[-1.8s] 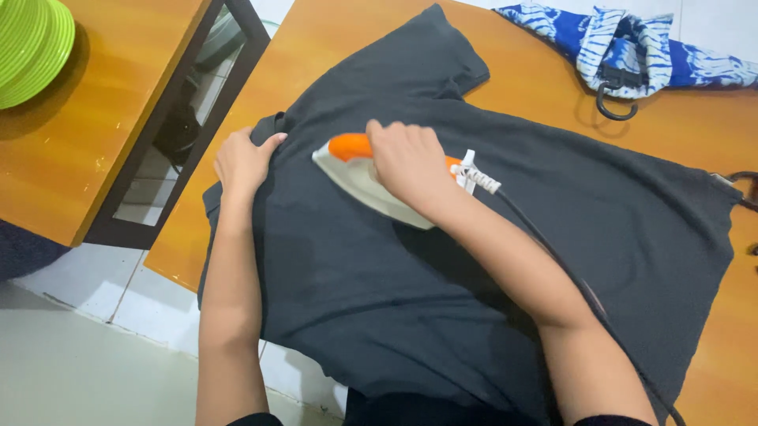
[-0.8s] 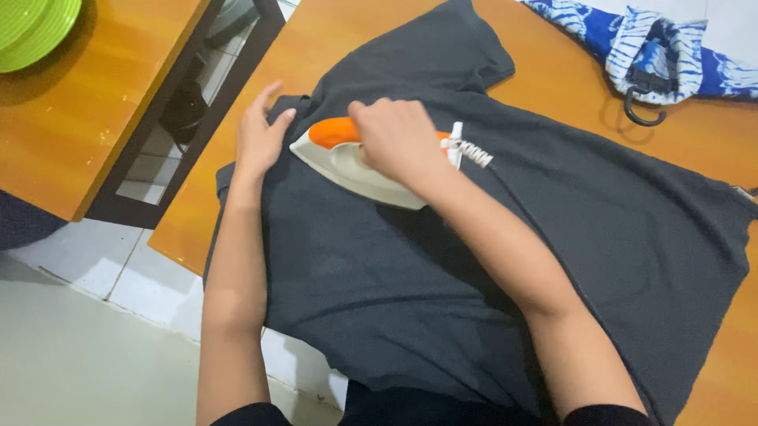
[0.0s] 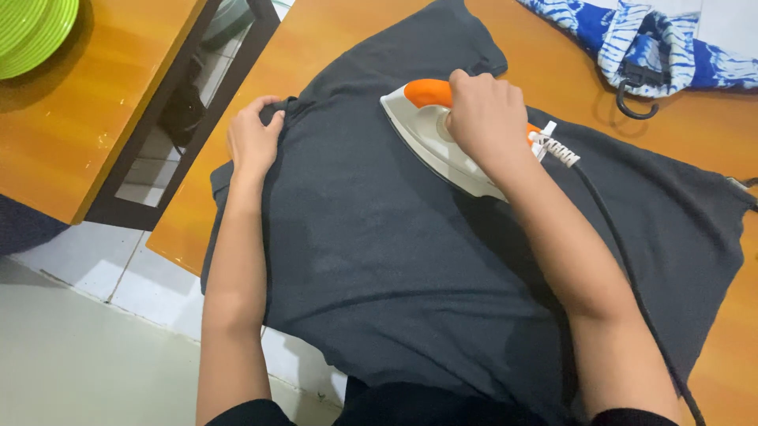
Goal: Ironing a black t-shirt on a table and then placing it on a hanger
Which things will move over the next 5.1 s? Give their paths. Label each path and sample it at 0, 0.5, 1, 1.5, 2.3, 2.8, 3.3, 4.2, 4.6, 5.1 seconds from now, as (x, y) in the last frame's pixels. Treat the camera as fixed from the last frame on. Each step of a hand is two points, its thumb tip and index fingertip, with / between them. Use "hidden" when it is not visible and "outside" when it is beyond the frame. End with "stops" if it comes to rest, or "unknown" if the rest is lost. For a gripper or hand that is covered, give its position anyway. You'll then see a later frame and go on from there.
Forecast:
white iron with orange handle: (452, 140) (464, 144) (449, 137) (425, 135) (397, 126) (390, 127) (480, 204) (627, 244) (646, 268) (548, 236)
left hand: (279, 113)/(281, 104) (304, 116)/(280, 91) (332, 130)/(329, 94) (325, 125)/(325, 93) (323, 116)/(324, 83) (319, 115)/(316, 80) (316, 146)/(297, 107) (394, 164)/(369, 118) (531, 387)/(599, 367) (512, 408)/(574, 422)
right hand: (470, 110)/(467, 104) (480, 120)/(482, 114) (460, 112)/(464, 104) (433, 106)/(435, 102) (405, 89)/(396, 91) (395, 95)/(391, 96) (477, 189)/(490, 171) (631, 223)/(671, 219) (657, 251)/(695, 244) (546, 226)/(568, 206)

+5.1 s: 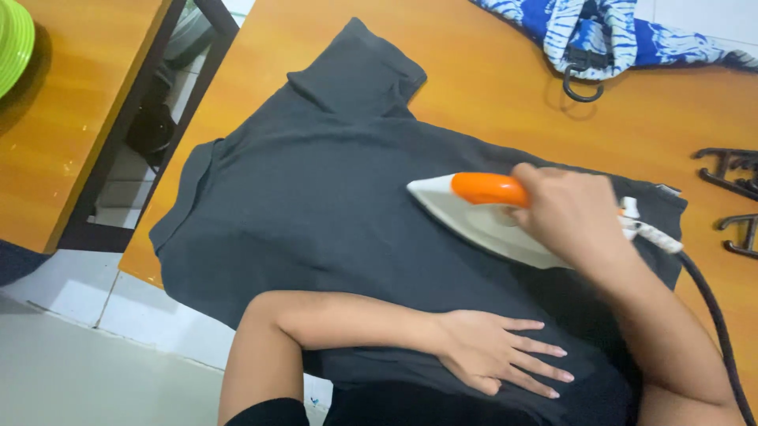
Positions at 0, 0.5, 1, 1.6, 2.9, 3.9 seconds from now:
white iron with orange handle: (512, 219) (485, 185) (495, 175) (369, 150) (371, 107) (380, 108)
left hand: (494, 391)/(552, 398) (500, 356)/(554, 344) (492, 303)/(515, 308) (305, 193)/(264, 155) (325, 138)/(284, 103) (324, 160)/(290, 122)
right hand: (509, 209)/(528, 187) (482, 168)/(498, 151) (491, 151)/(514, 134) (364, 123)/(368, 107) (371, 67)/(366, 68) (385, 72)/(380, 72)

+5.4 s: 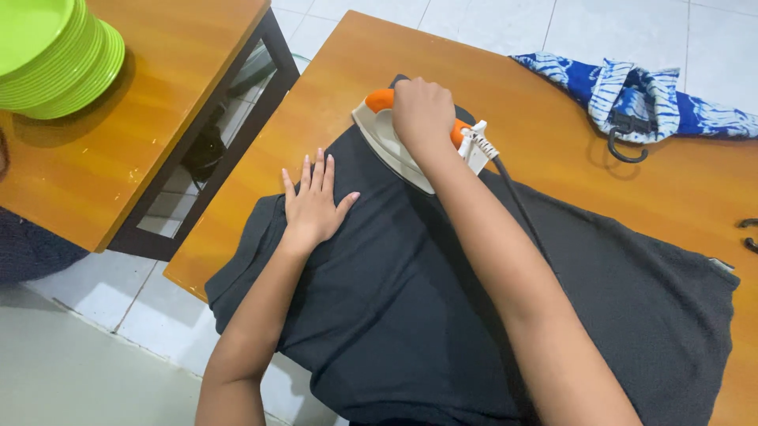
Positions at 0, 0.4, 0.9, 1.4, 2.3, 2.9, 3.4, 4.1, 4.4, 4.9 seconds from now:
white iron with orange handle: (410, 140) (418, 176) (453, 233) (441, 280) (538, 274) (471, 270) (544, 307) (544, 266) (534, 257) (543, 245)
left hand: (358, 191)/(331, 159) (345, 175)/(328, 148) (353, 159)/(357, 132) (391, 138)/(381, 118) (390, 143)/(386, 112) (351, 202)/(338, 172) (351, 203)/(335, 172) (474, 396)/(514, 377) (477, 417)/(528, 392) (478, 414)/(528, 391)
right hand: (410, 103)/(407, 111) (413, 139)/(417, 138) (452, 204)/(455, 198) (440, 255)/(438, 248) (524, 271)/(548, 244) (463, 258)/(473, 240) (557, 301)/(558, 286) (542, 263)/(563, 243) (524, 244)/(546, 226) (534, 235)/(568, 217)

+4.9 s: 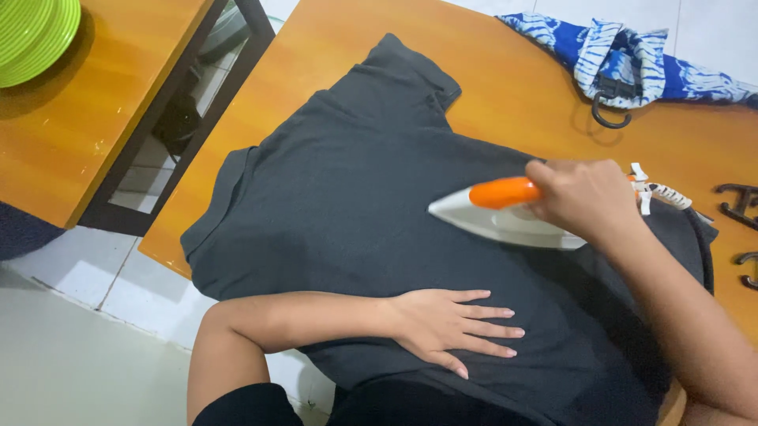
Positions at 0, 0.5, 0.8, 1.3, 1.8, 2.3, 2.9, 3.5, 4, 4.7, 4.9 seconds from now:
white iron with orange handle: (527, 213) (527, 210) (525, 201) (534, 194) (500, 233) (534, 211) (543, 194) (517, 202) (523, 202) (531, 204) (532, 195)
right hand: (519, 203)/(552, 184) (537, 184)/(544, 188) (546, 183)/(547, 181) (552, 172)/(560, 174) (515, 205)/(514, 215) (551, 191)/(554, 192) (558, 171)/(570, 168) (533, 178)/(536, 180) (547, 181)/(547, 181) (552, 179)/(552, 186) (552, 169)/(556, 175)

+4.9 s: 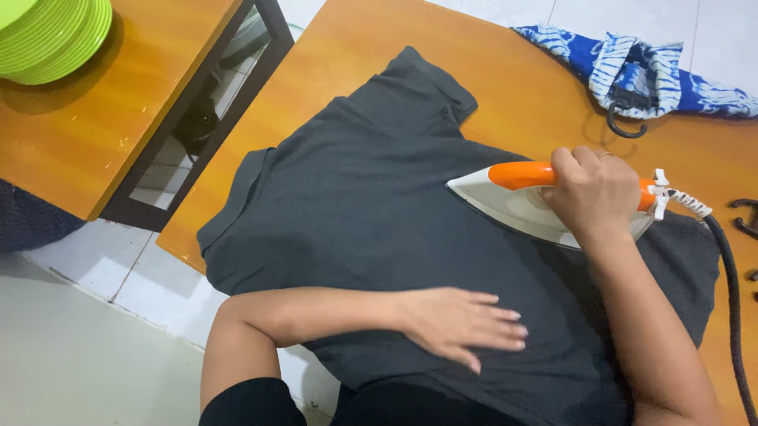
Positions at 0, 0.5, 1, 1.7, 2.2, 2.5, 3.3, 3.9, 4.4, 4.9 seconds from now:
white iron with orange handle: (547, 202) (504, 254) (527, 247) (617, 292) (678, 318) outside (666, 238) (668, 220) outside outside
left hand: (478, 374)/(522, 347) (375, 159)/(361, 121) (367, 156)/(354, 120) (363, 137)/(352, 101) (512, 191)/(512, 142) (516, 206)/(520, 169) (525, 420)/(584, 412) (536, 395)/(585, 372) (554, 395)/(610, 362) (564, 395)/(617, 369)
right hand: (568, 178)/(572, 183) (511, 238)/(517, 231) (546, 234)/(547, 230) (623, 273)/(647, 274) (659, 313)/(690, 303) (730, 313)/outside (637, 220)/(665, 212) (640, 209)/(677, 199) outside outside

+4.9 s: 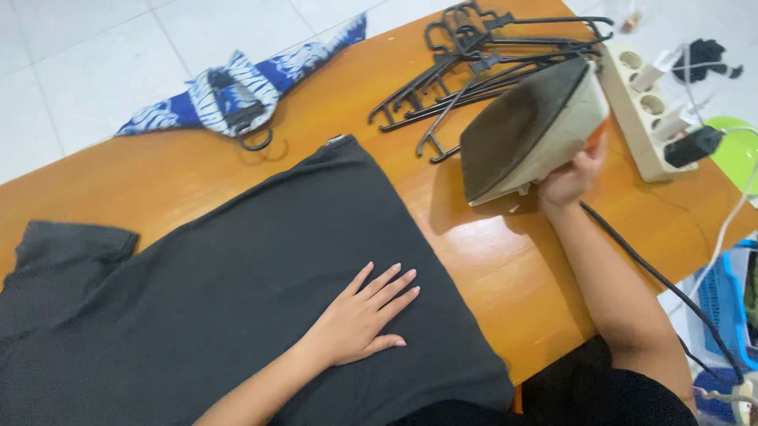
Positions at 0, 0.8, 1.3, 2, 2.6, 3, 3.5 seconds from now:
white iron with orange handle: (535, 133) (437, 181) stops
black t-shirt: (243, 308) (243, 308) (247, 343) (216, 225) stops
left hand: (407, 344)/(417, 290) (94, 387)/(33, 374) (53, 362)/(47, 360) (40, 238)/outside (142, 362)/(71, 344) outside/(168, 416) outside
right hand: (572, 152)/(597, 115) (368, 212)/(352, 188) (344, 176)/(340, 159) (287, 62)/(278, 33) (352, 222)/(331, 173) (394, 228)/(380, 220) (417, 220)/(408, 213)

